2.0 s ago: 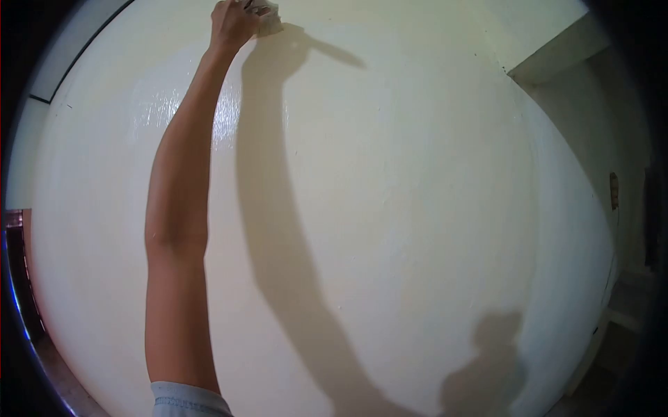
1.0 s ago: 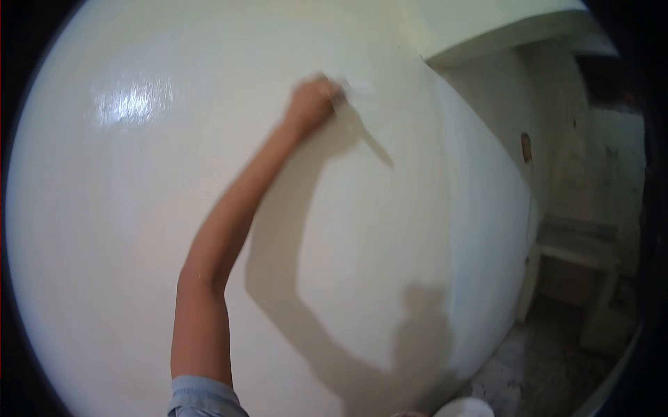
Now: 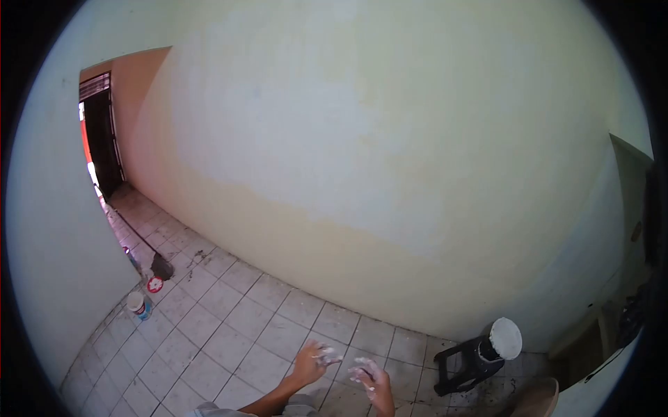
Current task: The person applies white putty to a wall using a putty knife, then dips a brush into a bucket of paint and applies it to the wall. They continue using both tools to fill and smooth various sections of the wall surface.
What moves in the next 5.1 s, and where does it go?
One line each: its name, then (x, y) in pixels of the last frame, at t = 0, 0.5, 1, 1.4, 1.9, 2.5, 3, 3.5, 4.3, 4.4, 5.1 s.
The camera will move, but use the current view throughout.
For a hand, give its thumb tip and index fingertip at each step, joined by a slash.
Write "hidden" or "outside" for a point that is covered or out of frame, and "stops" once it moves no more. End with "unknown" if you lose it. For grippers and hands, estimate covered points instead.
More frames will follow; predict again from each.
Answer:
white paint brush: (330, 357) (176, 394) outside outside hidden hidden outside outside outside (413, 405) (394, 338)
left hand: (329, 361)/(330, 354) (178, 396)/(178, 385) (115, 393)/(112, 385) (110, 414)/(109, 410) unknown
right hand: (359, 372)/(360, 363) (176, 400)/(179, 396) outside outside unknown

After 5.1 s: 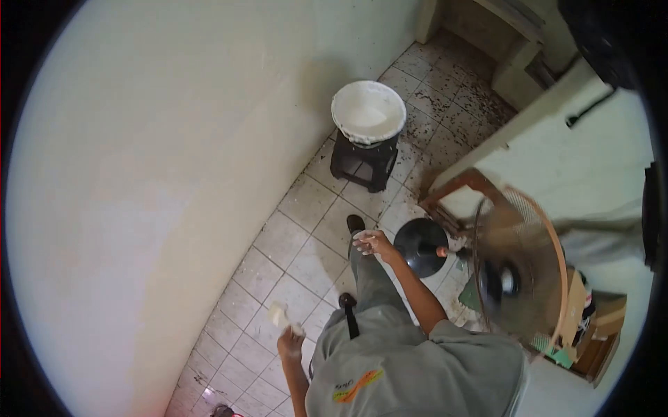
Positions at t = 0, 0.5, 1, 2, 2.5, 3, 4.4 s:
white paint brush: (284, 320) (261, 312) (260, 293) (229, 373) (225, 405) (220, 409) (412, 409)
black bucket coated with white paint: (368, 116) (368, 116) (370, 119) (359, 191) (313, 252) (286, 294) (266, 310)
black plastic stool: (364, 161) (338, 156) (342, 147) (334, 208) (298, 253) (289, 284) (300, 284)
left hand: (285, 328)/(291, 324) (265, 322)/(273, 315) (262, 307)/(267, 301) (233, 383)/(239, 379) outside/(236, 414) (226, 415)/(228, 413) (401, 416)/(401, 413)
right hand: (361, 239)/(356, 239) (371, 172)/(362, 171) (369, 162)/(360, 155) (348, 227)/(341, 222) (313, 276)/(306, 272) (286, 308)/(280, 302) outside

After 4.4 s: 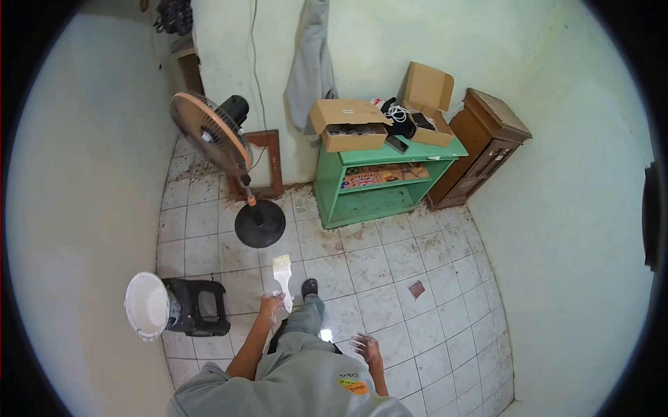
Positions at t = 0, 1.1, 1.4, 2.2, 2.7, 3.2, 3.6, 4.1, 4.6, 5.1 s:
white paint brush: (283, 277) (263, 254) (301, 250) (363, 308) (412, 361) outside outside outside outside outside
left hand: (284, 294)/(284, 292) (282, 258)/(283, 259) (320, 253)/(319, 253) (385, 308)/(377, 310) (430, 354)/(424, 357) outside outside outside outside outside
right hand: (364, 336)/(358, 333) (390, 148)/(396, 135) (390, 144)/(392, 128) (384, 234)/(376, 224) (415, 261)/(414, 260) (310, 344)/(309, 343) (287, 385)/(283, 387) (261, 363)/(261, 362) (150, 351)/(144, 345) (142, 339)/(138, 332)

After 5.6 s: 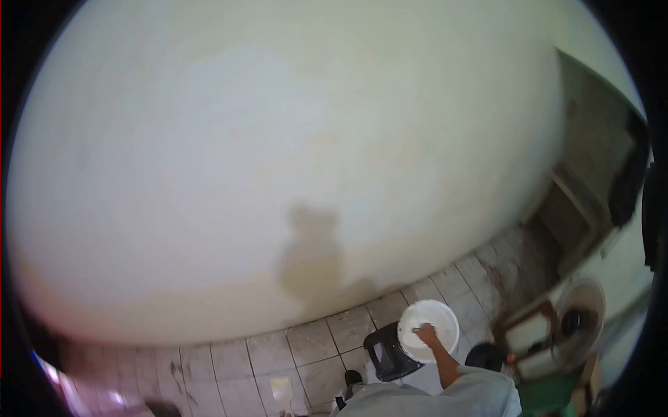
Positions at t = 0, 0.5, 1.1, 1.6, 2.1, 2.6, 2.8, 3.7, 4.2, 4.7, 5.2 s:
white paint brush: (283, 396) outside outside outside hidden (97, 401) (96, 394) (109, 403) (93, 397) (104, 370) (115, 359)
black bucket coated with white paint: (428, 330) (387, 341) (243, 379) (193, 381) (175, 381) (183, 379) (184, 376) (193, 370) stops
left hand: (291, 414)/(281, 409) outside outside outside unknown
right hand: (413, 331)/(421, 331) (376, 333)/(382, 334) (219, 375)/(222, 374) (168, 373)/(169, 373) (150, 370)/(150, 371) (164, 369)/(165, 372) (167, 366)/(168, 369) (186, 390)/(186, 388) outside (139, 414)/outside (121, 393)/(127, 400)

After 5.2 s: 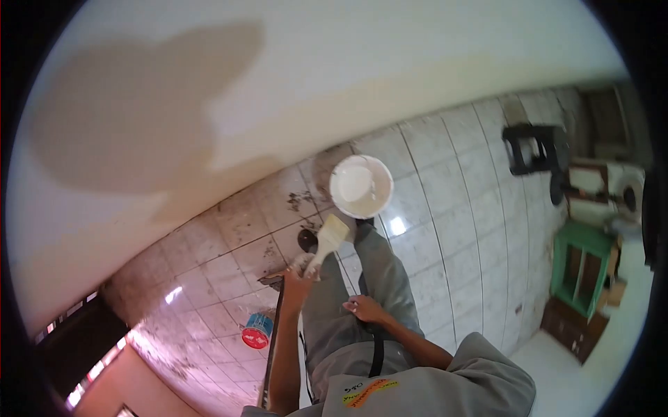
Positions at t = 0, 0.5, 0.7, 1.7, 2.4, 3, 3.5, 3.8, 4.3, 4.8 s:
white paint brush: (328, 241) (328, 199) (336, 192) hidden (347, 180) (349, 179) (351, 179) stops
left hand: (317, 265)/(314, 258) (317, 205)/(315, 203) (329, 195)/(326, 193) (356, 176)/(357, 174) (355, 173)/(355, 170) (356, 178)/(358, 175) (349, 167)/(345, 165) (345, 164)/(338, 161) (348, 166)/(343, 166) (343, 166)/(340, 166)
right hand: (345, 303)/(353, 305) (349, 330)/(355, 338) (351, 319)/(356, 322) (353, 201)/(358, 195) (357, 204)/(358, 204) (354, 208)/(355, 207) (355, 211)/(356, 209) (349, 214)/(350, 210) (340, 220)/(340, 211) (338, 224)/(341, 216)

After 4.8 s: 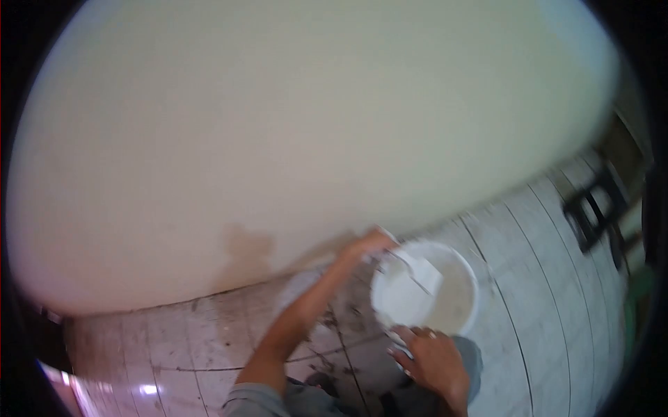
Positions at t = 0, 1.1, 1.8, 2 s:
white paint brush: (420, 269) (404, 265) stops
right hand: (395, 353)/(401, 334) (407, 353)/(413, 334) (408, 344)/(411, 324) (406, 345)/(411, 324)

